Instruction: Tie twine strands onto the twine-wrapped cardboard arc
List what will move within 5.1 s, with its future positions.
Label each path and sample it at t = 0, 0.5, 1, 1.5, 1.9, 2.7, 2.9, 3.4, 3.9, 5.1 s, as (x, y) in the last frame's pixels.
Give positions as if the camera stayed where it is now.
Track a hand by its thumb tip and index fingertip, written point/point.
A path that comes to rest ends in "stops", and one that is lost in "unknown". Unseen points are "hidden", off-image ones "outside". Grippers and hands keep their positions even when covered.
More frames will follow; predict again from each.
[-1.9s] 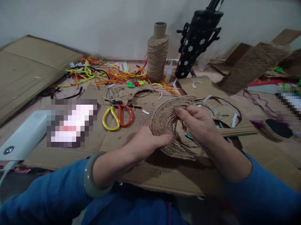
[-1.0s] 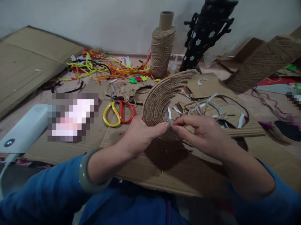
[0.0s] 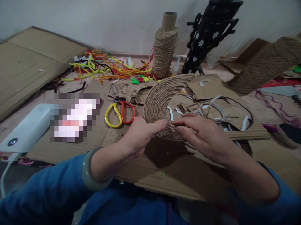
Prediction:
short jute twine strand: (172, 126) (177, 125) (176, 127) (175, 126) (178, 123) (181, 124) (181, 125) (172, 125) (179, 130) (180, 135)
left hand: (173, 122)/(172, 115) (171, 122)/(171, 112) (174, 126)/(173, 113) (174, 124)/(174, 113) (174, 124)/(173, 113) (174, 123)/(173, 113) (174, 125)/(172, 114) (173, 124)/(174, 114) (174, 126)/(174, 115) (174, 130)/(173, 120)
right hand: (176, 126)/(170, 130) (180, 126)/(174, 129) (183, 126)/(174, 128) (181, 125)/(174, 127) (183, 121)/(177, 122) (187, 117)/(181, 117) (184, 119)/(180, 116) (177, 124)/(172, 120) (180, 123)/(176, 128) (178, 127)/(180, 129)

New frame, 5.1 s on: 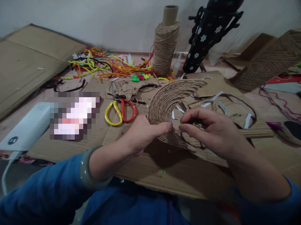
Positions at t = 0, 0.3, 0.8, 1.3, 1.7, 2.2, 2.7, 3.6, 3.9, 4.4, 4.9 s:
twine-wrapped cardboard arc: (160, 111) (159, 109) (159, 109) (159, 108) (159, 110) (157, 109) (161, 112) (164, 117) stops
short jute twine strand: (182, 133) (181, 131) (173, 127) (173, 128) (173, 127) (175, 128) (179, 129) stops
left hand: (175, 127)/(175, 117) (175, 123)/(175, 115) (175, 124)/(174, 116) (178, 125)/(177, 114) (178, 125)/(176, 114) (173, 119)/(171, 112) (177, 124)/(175, 114) (175, 132)/(179, 127) (179, 134)/(180, 124) (178, 135)/(180, 124) (178, 136)/(180, 128)
right hand: (179, 125)/(181, 127) (185, 124)/(179, 126) (175, 128)/(174, 134) (175, 129)/(178, 138) (175, 129)/(177, 139) (177, 126)/(179, 138) (182, 127)/(177, 131) (178, 126)/(175, 129) (176, 125)/(179, 128) stops

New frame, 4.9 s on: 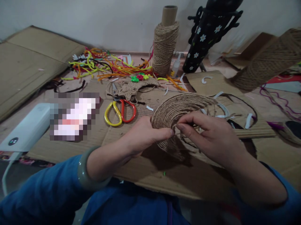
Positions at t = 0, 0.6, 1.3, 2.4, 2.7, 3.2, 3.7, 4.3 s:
twine-wrapped cardboard arc: (163, 119) (163, 117) (163, 117) (164, 118) (162, 117) (163, 118) (165, 119) (155, 110)
short jute twine strand: (176, 130) (178, 124) (178, 126) (174, 127) (178, 124) (178, 126) (179, 129) (170, 124)
left hand: (177, 136)/(179, 128) (176, 131)/(178, 122) (177, 134)/(179, 125) (177, 133)/(174, 123) (173, 129)/(171, 119) (176, 133)/(173, 122) (177, 135)/(177, 125) (170, 119)/(168, 112)
right hand: (180, 124)/(178, 128) (181, 122)/(179, 121) (181, 120)/(177, 124) (175, 122)/(181, 116) (179, 119)/(180, 114) (176, 118)/(176, 123) (175, 123)/(178, 128) (173, 127)/(176, 129)

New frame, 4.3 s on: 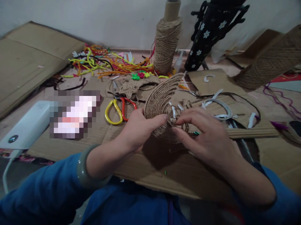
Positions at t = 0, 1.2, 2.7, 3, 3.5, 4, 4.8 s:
twine-wrapped cardboard arc: (157, 109) (153, 105) (159, 109) (157, 107) (152, 105) (151, 103) (157, 108)
short jute twine strand: (172, 123) (175, 116) (175, 118) (176, 116) (171, 117) (169, 116) (172, 120)
left hand: (172, 118)/(170, 111) (169, 110)/(167, 104) (175, 116)/(172, 113) (172, 116)/(172, 110) (169, 111)/(166, 106) (165, 108)/(165, 100) (172, 116)/(169, 111)
right hand: (175, 126)/(178, 128) (182, 116)/(177, 115) (180, 121)/(182, 127) (182, 120)/(180, 119) (176, 122)/(173, 125) (172, 127)/(170, 123) (174, 124)/(173, 129)

